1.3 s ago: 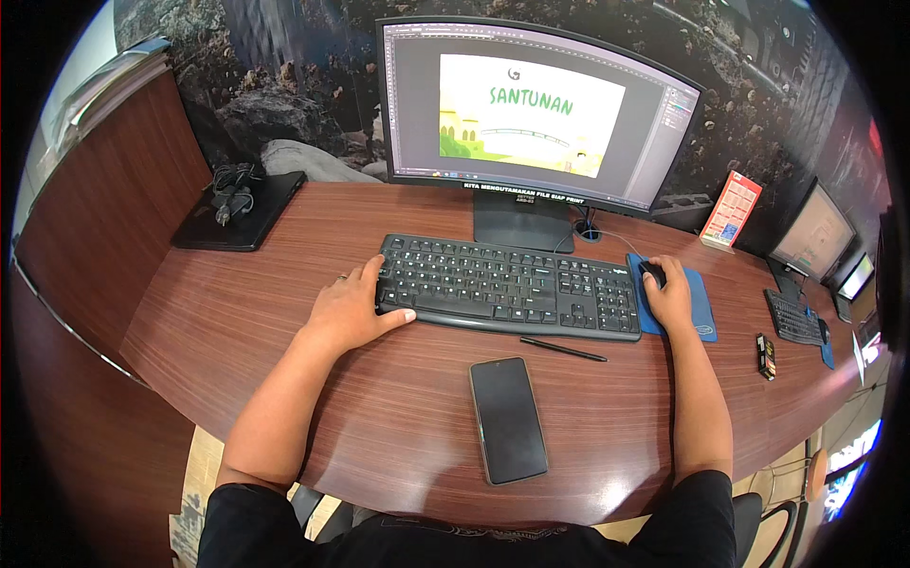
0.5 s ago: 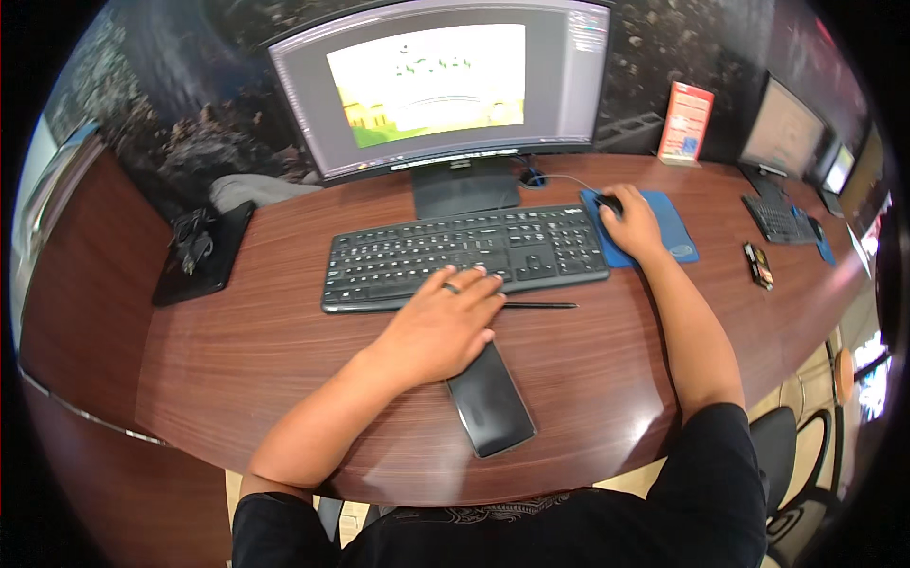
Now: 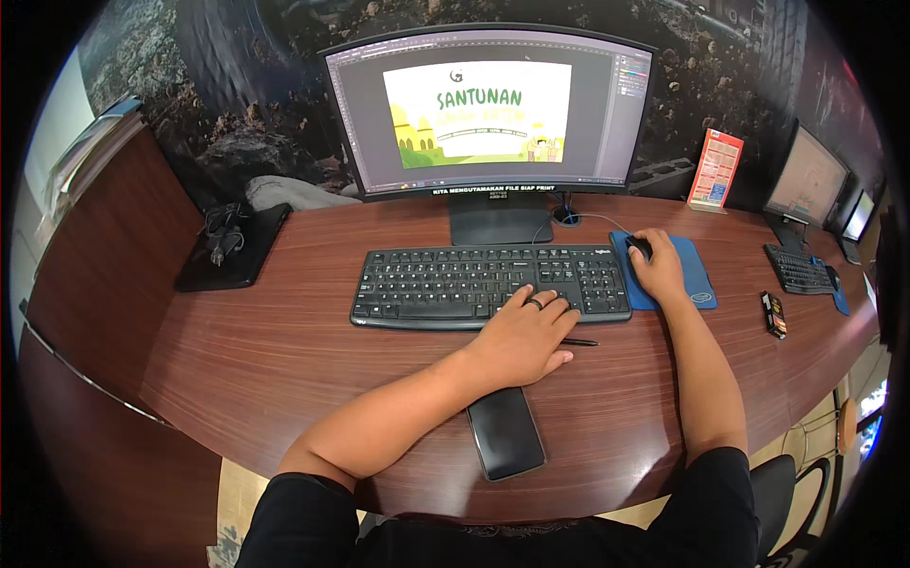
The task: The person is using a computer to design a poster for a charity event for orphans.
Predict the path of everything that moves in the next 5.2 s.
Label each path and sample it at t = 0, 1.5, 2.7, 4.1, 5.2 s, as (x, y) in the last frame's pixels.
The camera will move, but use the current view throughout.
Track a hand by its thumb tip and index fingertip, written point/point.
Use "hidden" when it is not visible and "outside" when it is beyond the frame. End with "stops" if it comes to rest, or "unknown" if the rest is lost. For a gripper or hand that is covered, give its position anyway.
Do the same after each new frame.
left hand: (568, 354)/(573, 312) (383, 326)/(361, 279) (378, 328)/(356, 280) unknown

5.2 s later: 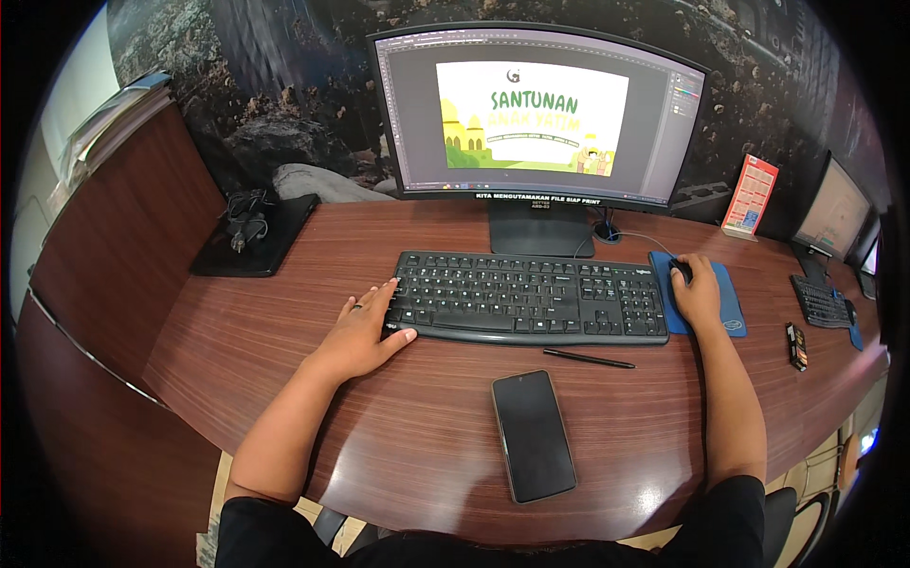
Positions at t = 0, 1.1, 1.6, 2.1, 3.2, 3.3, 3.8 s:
left hand: (411, 334)/(389, 281) (381, 312)/(380, 270) stops
right hand: (677, 272)/(681, 260) (664, 302)/(664, 302) (663, 302)/(663, 299) (662, 301)/(663, 299) (663, 290)/(662, 287) stops

